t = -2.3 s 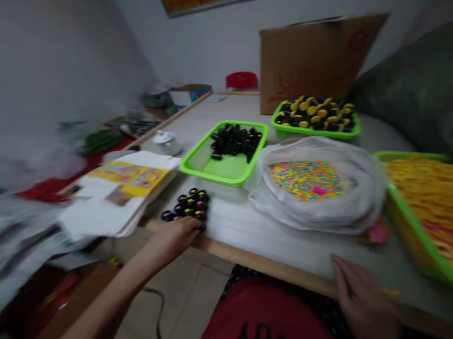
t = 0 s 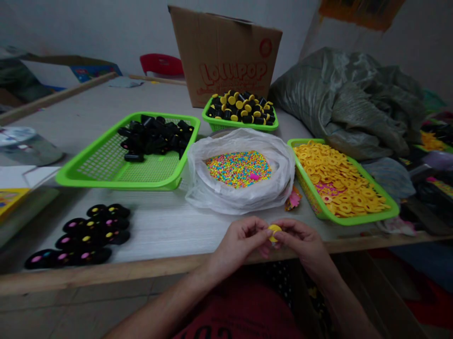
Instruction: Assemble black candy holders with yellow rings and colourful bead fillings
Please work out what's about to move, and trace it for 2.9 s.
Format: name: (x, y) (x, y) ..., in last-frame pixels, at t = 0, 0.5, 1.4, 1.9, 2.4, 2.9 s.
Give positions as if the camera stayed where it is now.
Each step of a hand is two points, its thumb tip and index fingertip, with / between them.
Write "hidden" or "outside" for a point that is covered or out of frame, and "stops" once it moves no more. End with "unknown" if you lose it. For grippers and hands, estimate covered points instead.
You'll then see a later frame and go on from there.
black cylindrical candy holder: (273, 235) (269, 241) (264, 236) (264, 238) (268, 229) (270, 225)
yellow plastic ring: (275, 232) (270, 236) (266, 233) (266, 234) (269, 231) (272, 234)
left hand: (276, 232)/(272, 238) (273, 239)/(269, 239) (266, 229)/(267, 230) (267, 229)/(265, 234) (271, 232)/(271, 221) (272, 243)/(272, 219)
right hand: (276, 235)/(272, 227) (272, 239)/(268, 232) (266, 241)/(265, 228) (263, 240)/(263, 228) (270, 238)/(271, 224) (275, 234)/(272, 217)

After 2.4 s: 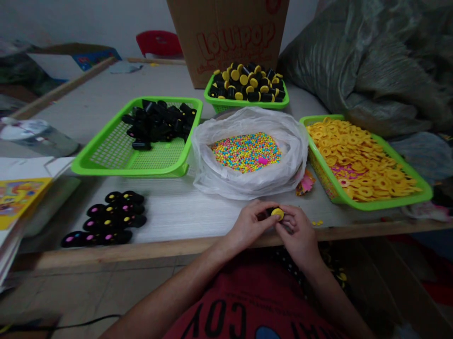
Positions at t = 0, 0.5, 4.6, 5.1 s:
black cylindrical candy holder: (277, 213) (279, 209) (208, 68) hidden
yellow plastic ring: (278, 215) (281, 218) (207, 62) hidden
left hand: (280, 216)/(280, 205) (281, 227)/(281, 203) (206, 59)/(203, 59) (214, 56)/(212, 56)

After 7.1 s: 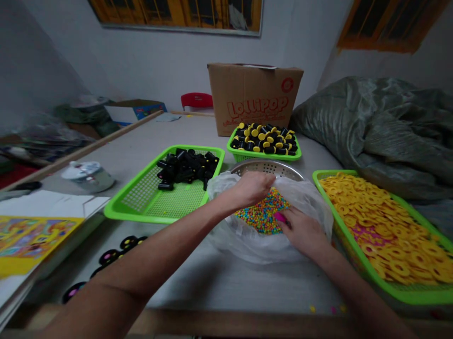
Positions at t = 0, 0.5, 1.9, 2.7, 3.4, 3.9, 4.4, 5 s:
green basket of yellow-capped black holders: (264, 143) (264, 143) (260, 145) (259, 146) (280, 141) (288, 141) (289, 138) (290, 144)
left hand: (266, 185)/(267, 187) (273, 206)/(278, 192) (227, 141)/(226, 146) (229, 141)/(226, 146) (252, 144)/(247, 141) (267, 150)/(260, 148) (258, 128)/(258, 136) (257, 137)/(259, 145)

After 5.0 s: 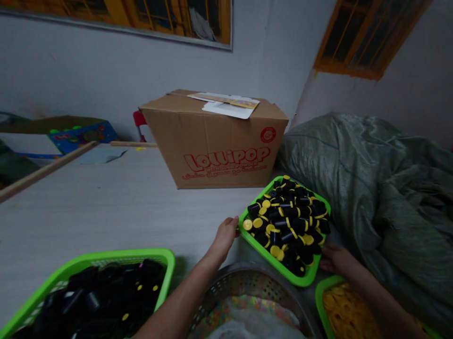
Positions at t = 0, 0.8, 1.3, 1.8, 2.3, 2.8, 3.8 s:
green basket of yellow-capped black holders: (285, 227) (283, 231) (301, 232) (293, 253) (266, 230) (246, 228) (240, 226)
left hand: (237, 216)/(241, 225) (261, 196)/(260, 200) (262, 190)/(262, 196) (245, 255)/(244, 261) (255, 276)/(263, 273) (255, 276)/(259, 262) (248, 316)/(251, 289)
right hand: (318, 247)/(318, 245) (320, 227)/(319, 229) (340, 220)/(333, 220) unknown

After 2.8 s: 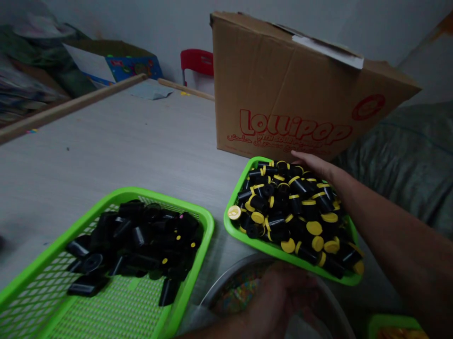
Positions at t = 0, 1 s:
left hand: (314, 284)/(317, 267) outside/(321, 307)
right hand: (291, 153)/(287, 169) (350, 215)/(341, 210)

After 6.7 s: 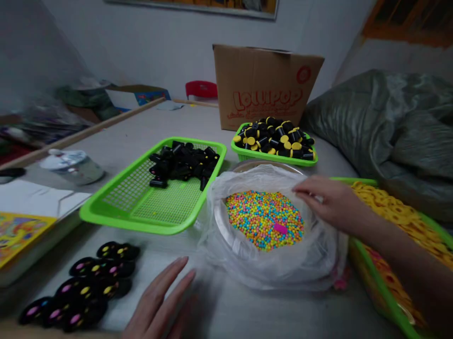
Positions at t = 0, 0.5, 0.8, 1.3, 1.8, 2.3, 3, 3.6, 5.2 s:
small pink scoop: (280, 229) (281, 231) (280, 243) (286, 238) (282, 242) (281, 241) (281, 247) (276, 247) (281, 243)
black cylindrical candy holder: hidden hidden hidden hidden (193, 173) (247, 237) (253, 233) (253, 237) hidden
left hand: (185, 297)/(205, 269) (251, 258)/(250, 261) (252, 309)/(257, 294) (187, 155)/(193, 150) (197, 177)/(198, 167) (250, 259)/(254, 226) (257, 248)/(252, 225) (261, 252)/(260, 228) unknown
right hand: (301, 193)/(294, 191) (282, 236)/(276, 227) (281, 248)/(274, 239) (283, 239)/(278, 234) (284, 244)/(279, 235) (281, 245)/(277, 234) (281, 247)/(274, 240) (277, 253)/(278, 240) (422, 247)/(406, 231)

